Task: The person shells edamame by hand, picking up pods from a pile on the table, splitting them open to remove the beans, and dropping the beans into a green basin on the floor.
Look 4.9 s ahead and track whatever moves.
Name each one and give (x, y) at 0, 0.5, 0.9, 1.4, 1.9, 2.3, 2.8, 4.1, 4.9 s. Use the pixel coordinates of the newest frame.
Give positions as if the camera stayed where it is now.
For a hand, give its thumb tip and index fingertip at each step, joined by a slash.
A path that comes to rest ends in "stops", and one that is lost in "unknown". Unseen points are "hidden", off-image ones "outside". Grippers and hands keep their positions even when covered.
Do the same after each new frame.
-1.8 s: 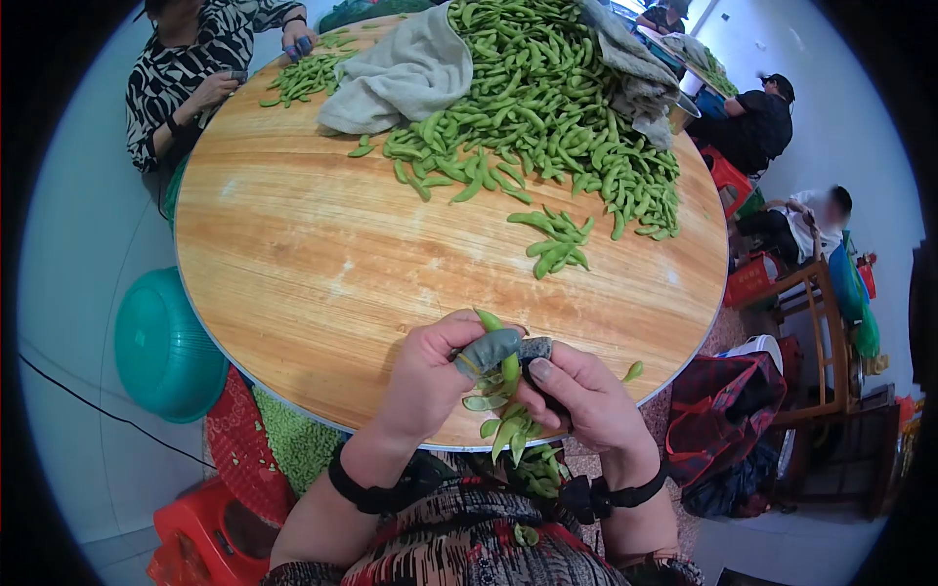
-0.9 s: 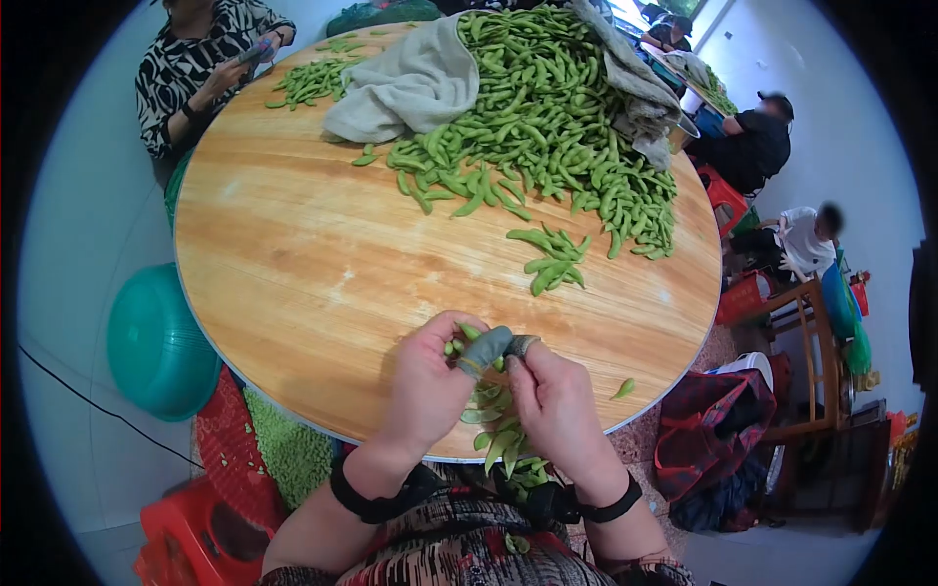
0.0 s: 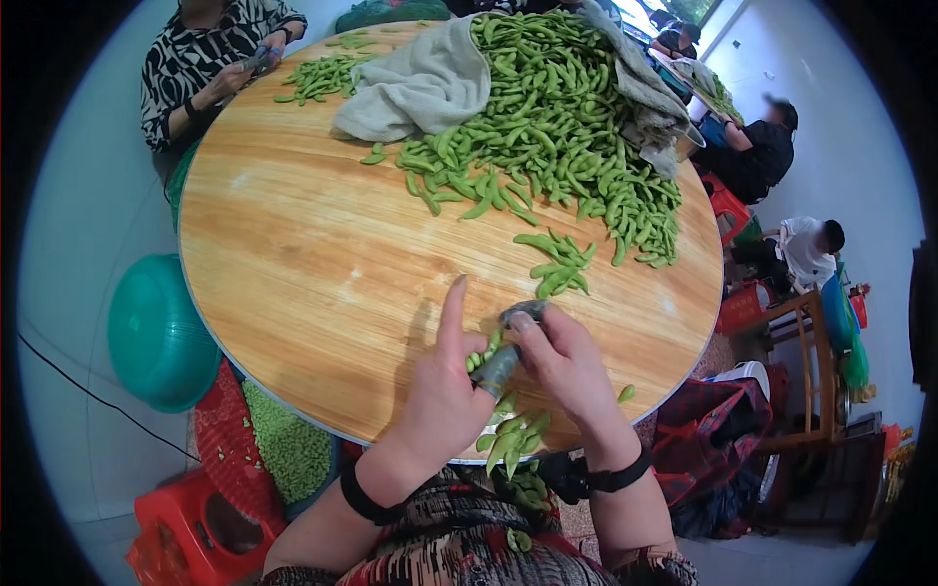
green edamame pod: (495, 343) (512, 372) (501, 383) (544, 321) (505, 340) (495, 348) (499, 327) hidden hidden
handful of shelled beans: (475, 360) (485, 382) hidden hidden hidden (465, 364) (467, 357) (446, 367) (417, 342)
left hand: (489, 357)/(452, 281) (524, 386)/(508, 306) (505, 373)/(519, 326) (503, 370)/(517, 334) (505, 364)/(509, 353) (502, 369)/(501, 352) (504, 372)/(497, 343) (450, 357)/(466, 306) (424, 313)/(430, 277)
right hand: (516, 320)/(511, 331) (522, 345)/(520, 339) (541, 359)/(539, 341) (576, 337)/(580, 326) (517, 374)/(511, 388) (520, 377)/(513, 402) (527, 356)/(515, 371) (542, 333)/(558, 331) (471, 304)/(487, 296)

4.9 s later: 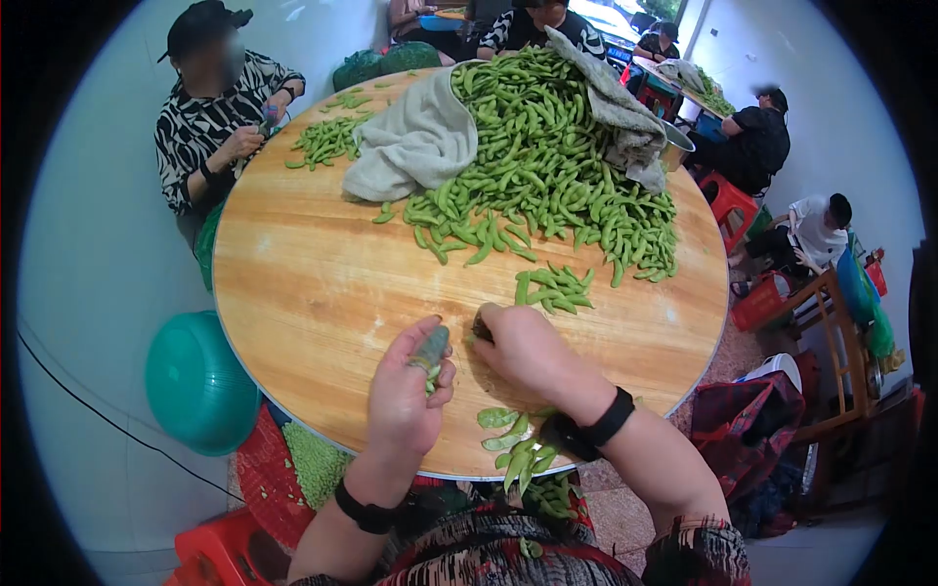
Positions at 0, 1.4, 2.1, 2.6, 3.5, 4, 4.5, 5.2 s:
green edamame pod: hidden hidden hidden (566, 303) (510, 404) (515, 414) (502, 405) hidden
handful of shelled beans: (432, 377) (465, 383) (465, 392) (438, 379) hidden hidden (469, 393) (497, 423)
left hand: (436, 351)/(438, 321) (496, 387)/(492, 370) (494, 392)/(495, 376) (466, 371)/(473, 346) (493, 388)/(496, 384) (513, 405)/(513, 394) (489, 399)/(502, 375) (532, 429)/(538, 406)
right hand: (478, 340)/(492, 331) (517, 383)/(513, 399) (512, 389)/(517, 390) (564, 318)/(576, 313) (528, 404)/(532, 432) (526, 411)/(524, 428) (513, 408)/(513, 419) (554, 328)/(565, 321)

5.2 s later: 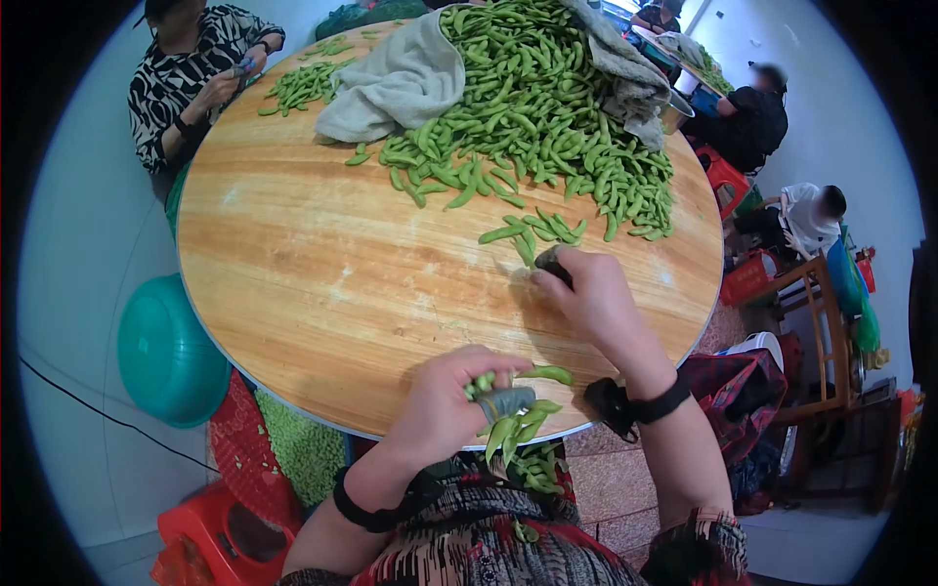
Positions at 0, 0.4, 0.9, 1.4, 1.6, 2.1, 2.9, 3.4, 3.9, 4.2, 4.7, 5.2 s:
green edamame pod: (526, 258) (483, 330) (487, 338) (479, 334) (487, 330) (507, 361) (490, 369) (475, 362) (438, 378) (475, 413) hidden hidden
green edamame pod: (570, 257) (570, 257) (570, 257) (570, 257) (570, 257) (570, 257) (570, 257) (570, 257) (570, 257) (570, 257) (564, 256) (511, 325)
small bunch of edamame pods: (535, 230) (535, 230) (535, 230) (535, 230) (535, 230) (535, 230) (535, 230) (535, 230) (535, 230) (535, 230) (532, 230) (493, 252)
handful of shelled beans: (479, 385) (470, 374) (457, 358) (456, 351) (464, 351) (467, 363) (446, 352) (458, 383) (426, 396) (235, 428) hidden hidden
left hand: (519, 392)/(527, 367) (477, 350)/(483, 335) (495, 370)/(496, 350) (487, 351)/(497, 335) (490, 352)/(505, 335) (501, 371)/(504, 353) (479, 363)/(483, 343) (511, 396)/(499, 389) (458, 400)/(465, 386) (214, 405)/(216, 387) (192, 397)/(195, 382) (475, 404)/(479, 370)
right hand: (544, 279)/(557, 272) (521, 360)/(524, 385) (516, 367)/(512, 385) (515, 345)/(521, 343) (578, 303)/(584, 305) (526, 368)/(543, 364) (520, 368)/(515, 396) (517, 385)/(496, 392) (487, 388)/(484, 394) (502, 413)/(504, 414) (575, 233)/(586, 221) (534, 332)/(539, 313)

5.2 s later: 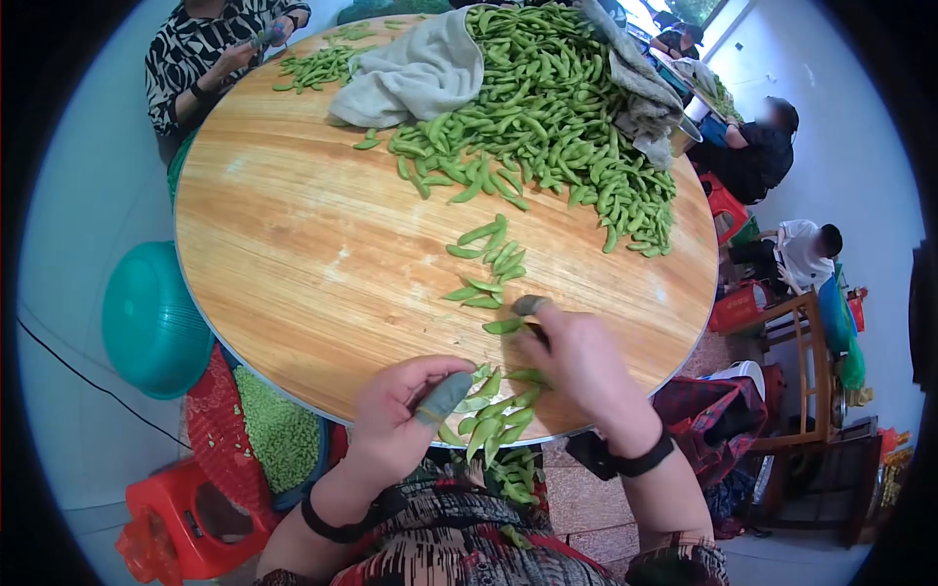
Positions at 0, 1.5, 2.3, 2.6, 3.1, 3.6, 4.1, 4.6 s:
green edamame pod: (504, 325) (468, 401) (472, 366) hidden hidden hidden hidden hidden
green edamame pod: (484, 286) (484, 286) (484, 286) (488, 287) (477, 367) (484, 400) (466, 376) hidden
left hand: (462, 400)/(470, 366) (465, 386)/(468, 385) (494, 396)/(492, 362) (457, 397)/(483, 356) (456, 355)/(467, 340) (480, 389)/(485, 376) (443, 371)/(453, 345) (470, 409)/(494, 372)
right hand: (527, 334)/(534, 315) (514, 423)/(516, 426) (506, 381)/(495, 393) (502, 288)/(515, 284) (501, 373)/(491, 398) (502, 393)/(491, 416) (484, 393)/(484, 407) (506, 327)/(510, 309)

